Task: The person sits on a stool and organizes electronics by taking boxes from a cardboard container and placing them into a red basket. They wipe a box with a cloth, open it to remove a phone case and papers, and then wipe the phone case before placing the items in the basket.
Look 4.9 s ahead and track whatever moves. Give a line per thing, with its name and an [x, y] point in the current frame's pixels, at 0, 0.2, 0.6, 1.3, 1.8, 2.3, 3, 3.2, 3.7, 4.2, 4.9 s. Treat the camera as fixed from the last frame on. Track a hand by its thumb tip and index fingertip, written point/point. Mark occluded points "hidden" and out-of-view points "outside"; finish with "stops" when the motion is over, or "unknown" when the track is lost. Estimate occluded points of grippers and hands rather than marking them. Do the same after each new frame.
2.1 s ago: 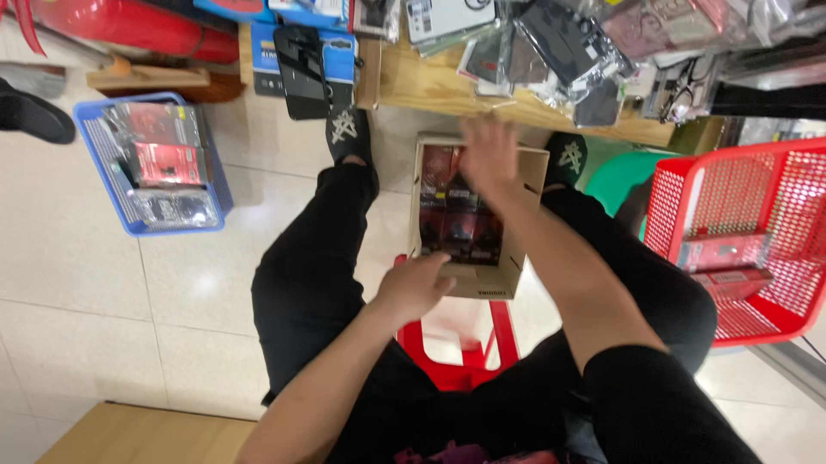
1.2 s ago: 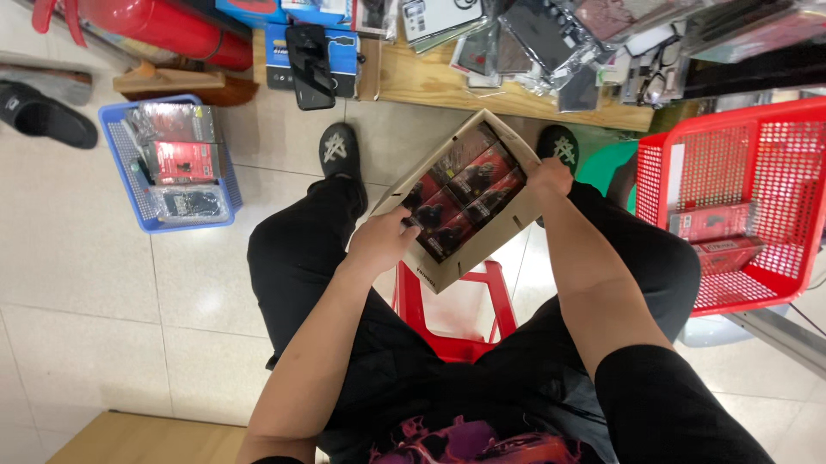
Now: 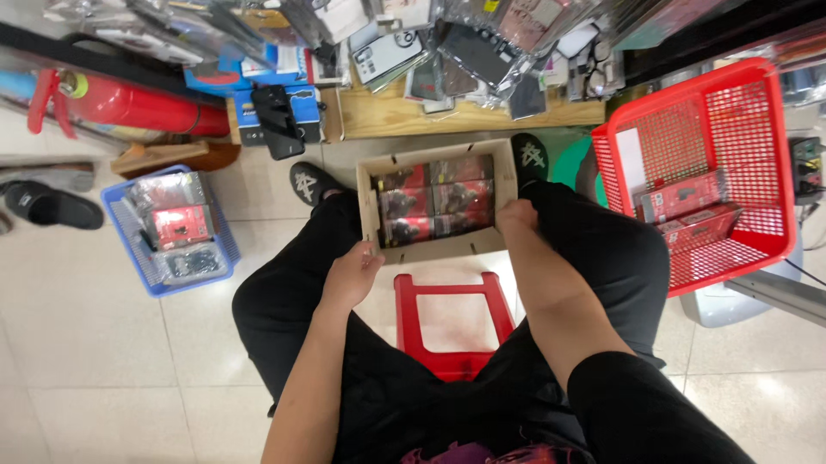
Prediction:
red plastic basket: [694, 178] [694, 178] [694, 178] [695, 179] [728, 234] outside [446, 171] [451, 179] [446, 186] stops
red screen protector box with handwritten label: [698, 228] [698, 228] [698, 228] [698, 228] [747, 299] outside [470, 171] [464, 180] [455, 178] [453, 175] [422, 227]
left hand: [382, 257]/[373, 247] [374, 240]/[352, 226] [395, 206]/[366, 217] [436, 253]/[414, 226] [350, 362]/[342, 337] [359, 350]/[350, 327] [326, 348]/[310, 330] [324, 344]/[309, 329] [333, 327]/[320, 313] [329, 314]/[321, 301] [428, 303]/[349, 229]
right hand: [514, 205]/[513, 210] [520, 190]/[514, 196] [503, 202]/[515, 193] [699, 263]/[727, 285] [722, 340]/[724, 339] outside [519, 214]/[527, 201] [517, 213]/[525, 201] [515, 204]/[536, 204] [433, 204]/[469, 170] [460, 295]/[435, 244]

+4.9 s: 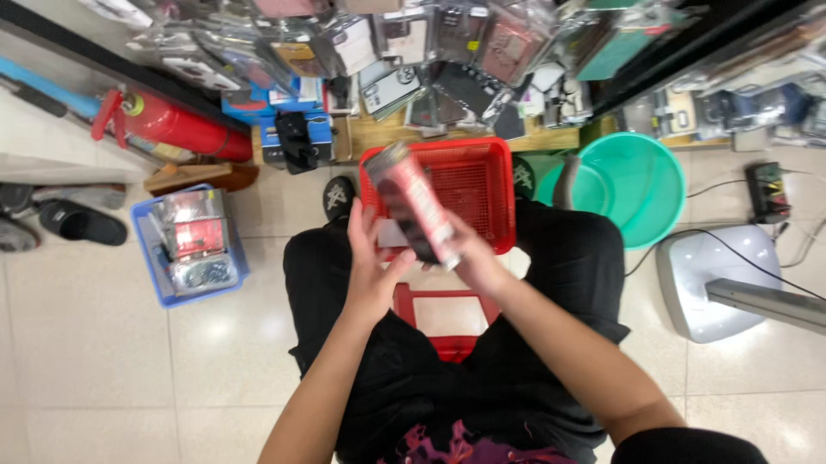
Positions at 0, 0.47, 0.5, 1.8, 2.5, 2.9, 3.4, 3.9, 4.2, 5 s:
red screen protector box with handwritten label: [413, 206] [392, 270] [396, 266] [397, 333] [404, 309] [439, 389] [393, 335] [448, 407] [408, 387] [447, 416]
grey cleaning cloth: [565, 182] [565, 182] [565, 182] [586, 238] [408, 378] [427, 346] [408, 379] [432, 419] [480, 316] [442, 378]
left hand: [417, 252]/[354, 200] [395, 267]/[412, 242] [397, 266]/[419, 245] [382, 340]/[424, 306] [336, 311]/[369, 293] [412, 376]/[447, 331] [324, 348]/[353, 284] [434, 409]/[443, 336] [362, 380]/[393, 305] [435, 408]/[435, 327]
right hand: [444, 251]/[424, 216] [630, 207]/[624, 201] [624, 207]/[619, 202] [602, 232]/[582, 207] [388, 442]/[370, 404] [442, 388]/[417, 291] [392, 438]/[379, 408] outside/[436, 390] [513, 331]/[476, 297] [454, 436]/[433, 337]

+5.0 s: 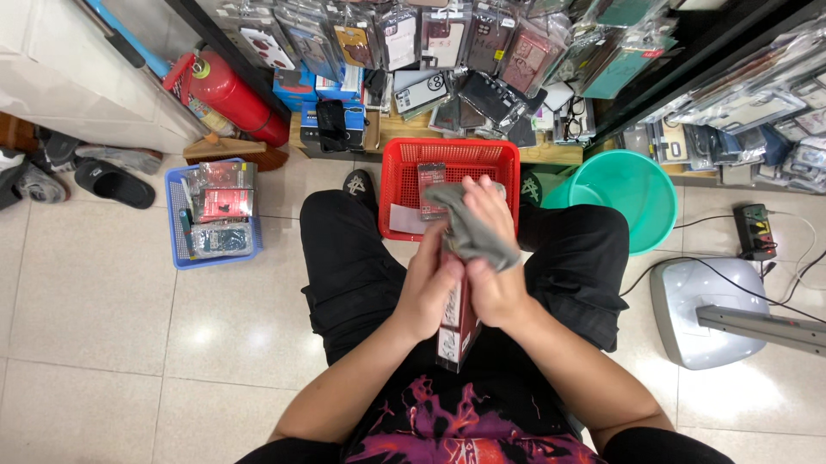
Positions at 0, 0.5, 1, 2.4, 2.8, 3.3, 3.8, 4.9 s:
red screen protector box with handwritten label: [460, 307] [448, 310] [451, 320] [425, 240] [447, 296] [421, 271] [437, 291] [441, 290]
grey cleaning cloth: [470, 227] [488, 262] [490, 258] [432, 285] [452, 228] [492, 223] [429, 252] [440, 229]
left hand: [458, 261]/[460, 216] [471, 331]/[454, 274] [466, 355]/[461, 284] [382, 214]/[415, 180] [422, 236]/[458, 214] [403, 220]/[415, 196] [422, 220]/[428, 200] [423, 222]/[426, 207]
right hand: [476, 269]/[465, 195] [527, 321]/[466, 258] [520, 305]/[465, 251] [411, 347]/[400, 295] [441, 278]/[440, 212] [510, 226]/[466, 218] [449, 309]/[416, 261] [435, 262]/[426, 220]

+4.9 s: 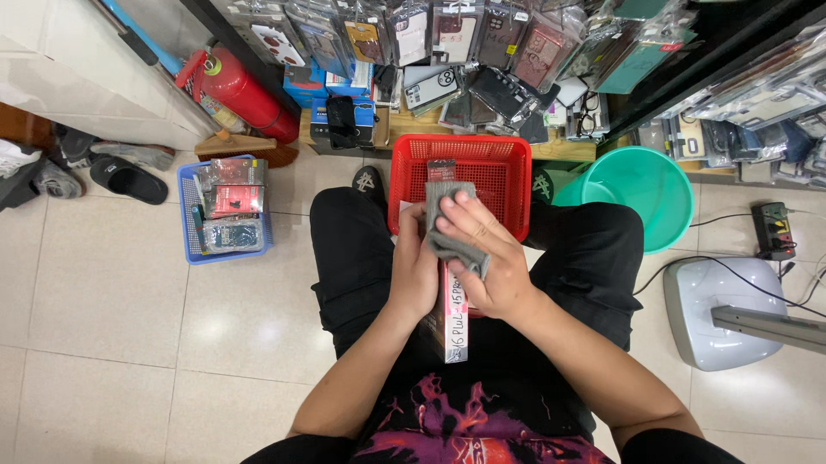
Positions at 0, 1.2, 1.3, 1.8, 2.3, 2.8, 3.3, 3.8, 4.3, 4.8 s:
red screen protector box with handwritten label: [453, 289] [454, 283] [438, 263] [450, 279] [450, 275] [441, 240] [460, 276] [428, 253] [453, 272] [435, 251]
grey cleaning cloth: [453, 227] [504, 216] [481, 234] [458, 232] [512, 207] [444, 258] [505, 191] [476, 296] [504, 235] [484, 266]
left hand: [436, 220]/[439, 205] [432, 232]/[448, 199] [400, 215]/[422, 185] [410, 223]/[447, 207] [426, 220]/[446, 204] [401, 197]/[434, 172] [451, 256]/[454, 206] [408, 214]/[401, 175] [445, 240]/[422, 198] [407, 221]/[399, 184]
right hand: [448, 261]/[439, 218] [536, 221]/[493, 205] [503, 285]/[468, 225] [432, 282]/[433, 220] [512, 215]/[484, 214] [433, 303]/[417, 252] [537, 173]/[506, 176] [484, 341]/[464, 273] [526, 260]/[494, 227] [487, 300]/[465, 250]

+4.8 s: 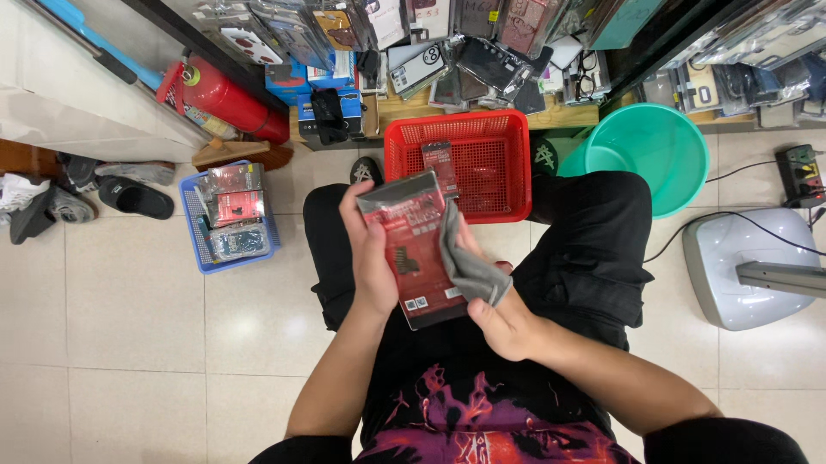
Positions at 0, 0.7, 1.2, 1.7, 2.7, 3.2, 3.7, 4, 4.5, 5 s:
red screen protector box with handwritten label: [416, 251] [466, 282] [437, 224] [462, 281] [416, 209] [455, 263] [421, 212] [455, 263] [413, 235] [404, 213]
grey cleaning cloth: [467, 262] [501, 189] [448, 265] [460, 208] [430, 269] [454, 185] [429, 261] [446, 198] [491, 183] [507, 196]
left hand: [379, 225]/[373, 184] [440, 244]/[435, 202] [391, 213]/[420, 197] [466, 275]/[464, 227] [389, 199]/[430, 185] [440, 238]/[467, 209] [400, 206]/[440, 195] [430, 232]/[459, 214] [377, 240]/[420, 198] [460, 238]/[429, 201]
right hand: [473, 298]/[447, 246] [536, 206]/[521, 189] [420, 327]/[406, 276] [451, 248]/[443, 186] [406, 333]/[390, 286] [447, 223]/[441, 154] [409, 328]/[390, 279] [430, 249]/[421, 184] [519, 161]/[494, 169] [524, 195]/[516, 165]

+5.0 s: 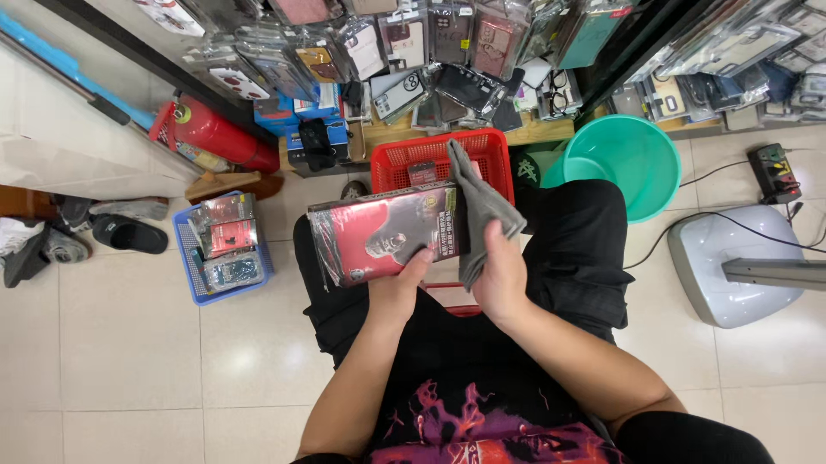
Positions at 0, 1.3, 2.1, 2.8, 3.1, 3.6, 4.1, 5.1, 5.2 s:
red screen protector box with handwritten label: [385, 233] [427, 274] [385, 288] [427, 224] [463, 217] [435, 249] [455, 254] [419, 253] [419, 263]
grey cleaning cloth: [480, 210] [480, 251] [582, 142] [565, 157] stops
left hand: [439, 253]/[408, 220] [464, 267]/[439, 236] [413, 301]/[402, 294] [443, 236]/[428, 214] [457, 246]/[435, 239] [448, 271]/[405, 222] [454, 280]/[421, 226] [453, 266]/[373, 225] [467, 277]/[368, 240]
right hand: [492, 207]/[484, 181] [478, 212]/[459, 218] [610, 131]/[607, 135] [602, 144]/[600, 146] [480, 208]/[495, 153] [445, 248]/[449, 230] [493, 221]/[473, 233] [436, 297]/[449, 279] [432, 304]/[451, 289]

